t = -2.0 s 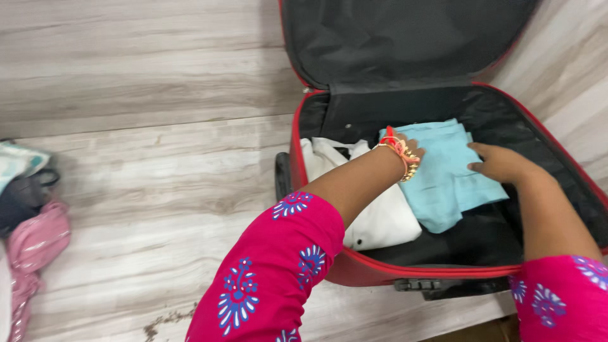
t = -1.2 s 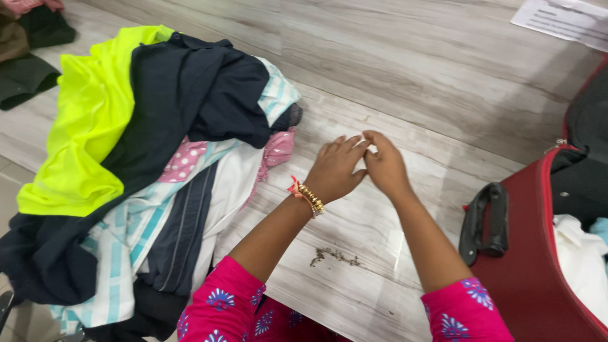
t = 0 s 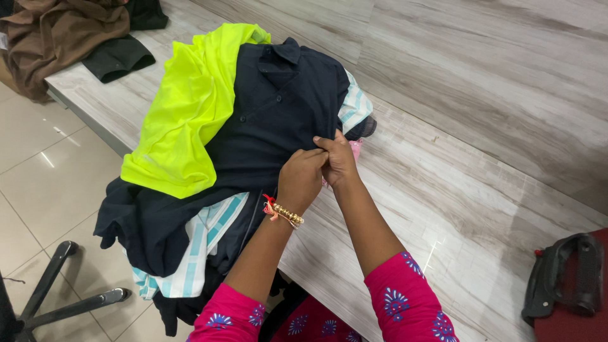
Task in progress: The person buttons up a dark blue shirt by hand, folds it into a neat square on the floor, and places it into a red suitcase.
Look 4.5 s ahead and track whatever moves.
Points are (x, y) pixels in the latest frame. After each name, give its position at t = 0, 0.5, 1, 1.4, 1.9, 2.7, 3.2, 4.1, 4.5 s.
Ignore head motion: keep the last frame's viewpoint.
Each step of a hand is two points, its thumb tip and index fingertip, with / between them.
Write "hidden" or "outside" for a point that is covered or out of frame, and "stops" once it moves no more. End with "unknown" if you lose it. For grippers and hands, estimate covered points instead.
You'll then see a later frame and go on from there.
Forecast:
dark blue button-up shirt: (249, 143) (283, 159) (306, 173) (327, 179) (349, 203) (343, 208) (315, 212) (413, 177) (453, 277)
neon yellow shirt: (185, 112) (185, 112) (195, 109) (194, 104) (189, 99) (208, 135) stops
left hand: (320, 162)/(329, 153) (313, 176)/(294, 139) (265, 107)/(275, 90) (242, 89)/(249, 69) (219, 92)/(217, 80) (377, 93)/(370, 91) (446, 162)/(446, 133) (318, 46)/(306, 29) (310, 328)/(321, 304)
right hand: (316, 137)/(318, 123) (401, 160)/(397, 133) (436, 184)/(427, 161) (535, 182)/(535, 160) outside (537, 226)/(544, 217) (499, 139)/(487, 137) outside outside

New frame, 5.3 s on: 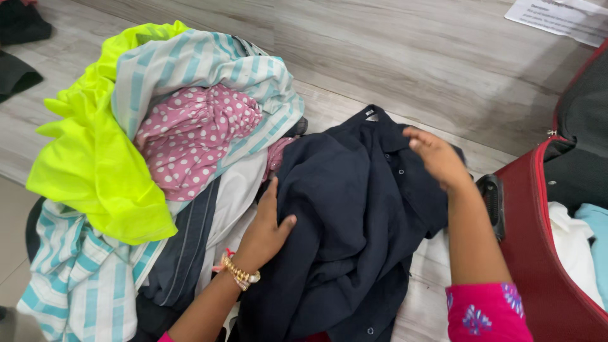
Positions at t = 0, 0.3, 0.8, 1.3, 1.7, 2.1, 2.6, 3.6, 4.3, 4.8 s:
dark blue button-up shirt: (347, 223) (356, 213) (365, 213) (375, 231) (365, 237) (371, 225) (364, 214) (368, 229) (362, 223) (360, 222)
left hand: (295, 219)/(275, 179) (369, 340)/(383, 288) (400, 316)/(395, 307) (373, 303)/(383, 293) (333, 175)/(303, 157) (281, 102)/(279, 95) (296, 76)/(282, 42) (336, 297)/(345, 277) (346, 151)/(345, 151) (344, 140)/(339, 132)
right hand: (412, 144)/(405, 135) (415, 251)/(428, 253) (438, 262)/(441, 252) (437, 326)/(440, 303) (395, 197)/(413, 190) (491, 152)/(486, 159) (490, 122)/(489, 113) (380, 213)/(386, 219) (378, 160)/(381, 160) (373, 162)/(376, 155)

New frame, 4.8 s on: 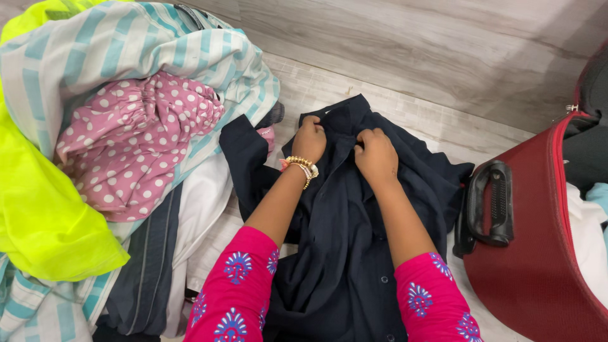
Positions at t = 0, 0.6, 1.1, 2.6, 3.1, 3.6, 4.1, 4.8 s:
left hand: (322, 126)/(316, 117) (335, 152)/(331, 141) (328, 145)/(321, 146) (332, 148)/(329, 157) (335, 153)/(333, 149) (337, 151)/(335, 149) (338, 140)/(337, 145) (340, 172)/(334, 167)
right hand: (355, 151)/(358, 142) (347, 156)/(346, 149) (368, 162)/(365, 159) (342, 152)/(341, 149) (343, 154)/(340, 151) (342, 152)/(341, 150) (352, 153)/(346, 145) (361, 166)/(364, 163)

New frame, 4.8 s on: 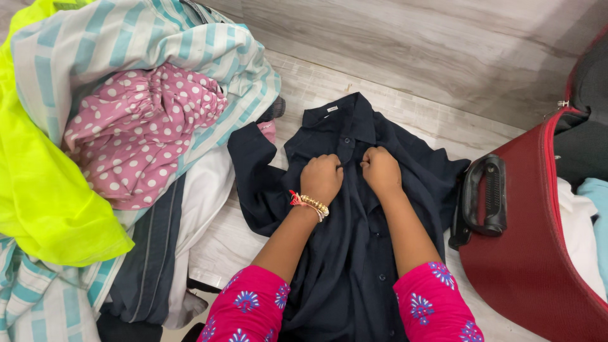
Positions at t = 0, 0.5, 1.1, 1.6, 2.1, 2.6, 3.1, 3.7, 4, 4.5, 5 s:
left hand: (344, 169)/(337, 164) (347, 159)/(344, 160) (349, 162)/(345, 157) (348, 159)/(347, 158) (347, 162)/(346, 159) (349, 160)/(349, 158) (348, 160)/(346, 156) (350, 161)/(348, 158) (346, 159)/(346, 159) (346, 148)/(344, 151) (345, 166)/(334, 166)
right hand: (364, 164)/(367, 161) (349, 162)/(350, 162) (355, 162)/(354, 162) (358, 160)/(357, 159) (357, 161)/(355, 162) (355, 161)/(355, 161) (356, 160)/(354, 158) (355, 158)/(356, 155) (351, 161)/(353, 155) (362, 176)/(362, 168) (369, 179)/(368, 177)

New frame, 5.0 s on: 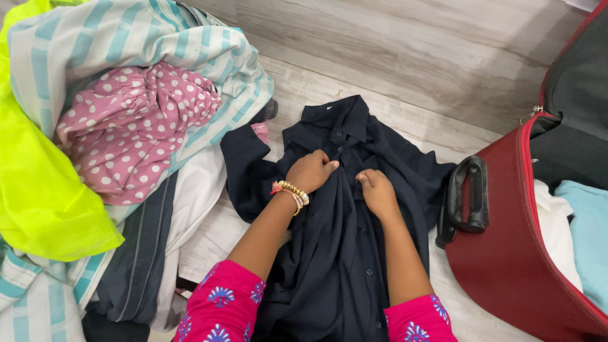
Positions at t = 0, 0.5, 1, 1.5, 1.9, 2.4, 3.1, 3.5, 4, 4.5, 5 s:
left hand: (336, 164)/(325, 165) (336, 184)/(329, 179) (334, 180)/(332, 175) (333, 178)/(336, 172) (335, 182)/(337, 171) (334, 183)/(335, 164) (335, 184)/(332, 168) (335, 182)/(333, 169) (333, 180)/(332, 169) (336, 180)/(336, 176) (334, 180)/(331, 178)
right hand: (359, 177)/(358, 175) (353, 176)/(355, 175) (340, 180)/(340, 178) (339, 181)/(339, 180) (340, 181)/(341, 180) (339, 182)/(340, 181) (334, 189)/(334, 180) (327, 192)/(335, 179) (336, 187)/(335, 178) (343, 182)/(343, 175) (343, 182)/(342, 179)

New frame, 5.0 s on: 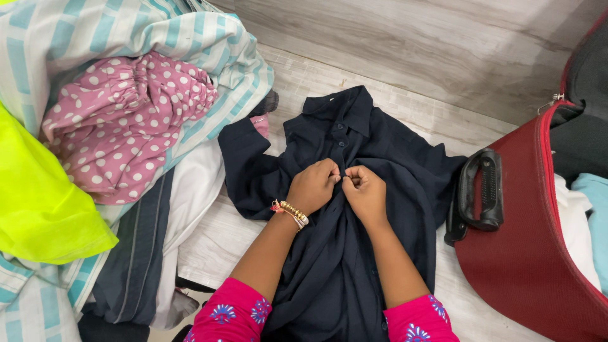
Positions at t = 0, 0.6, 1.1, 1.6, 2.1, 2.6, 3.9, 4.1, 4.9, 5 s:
left hand: (337, 176)/(333, 174) (341, 177)/(338, 175) (355, 173)/(357, 149) (352, 163)/(342, 154) (342, 186)/(338, 173) (351, 189)/(346, 183) (350, 179)/(348, 176) (351, 179)/(349, 177) (345, 179)/(348, 180) (346, 180)/(348, 180)
right hand: (346, 178)/(345, 175) (349, 176)/(346, 177) (357, 202)/(362, 177) (363, 187)/(369, 178) (352, 203)/(361, 207) (356, 195)/(358, 192) (357, 185)/(357, 185) stops

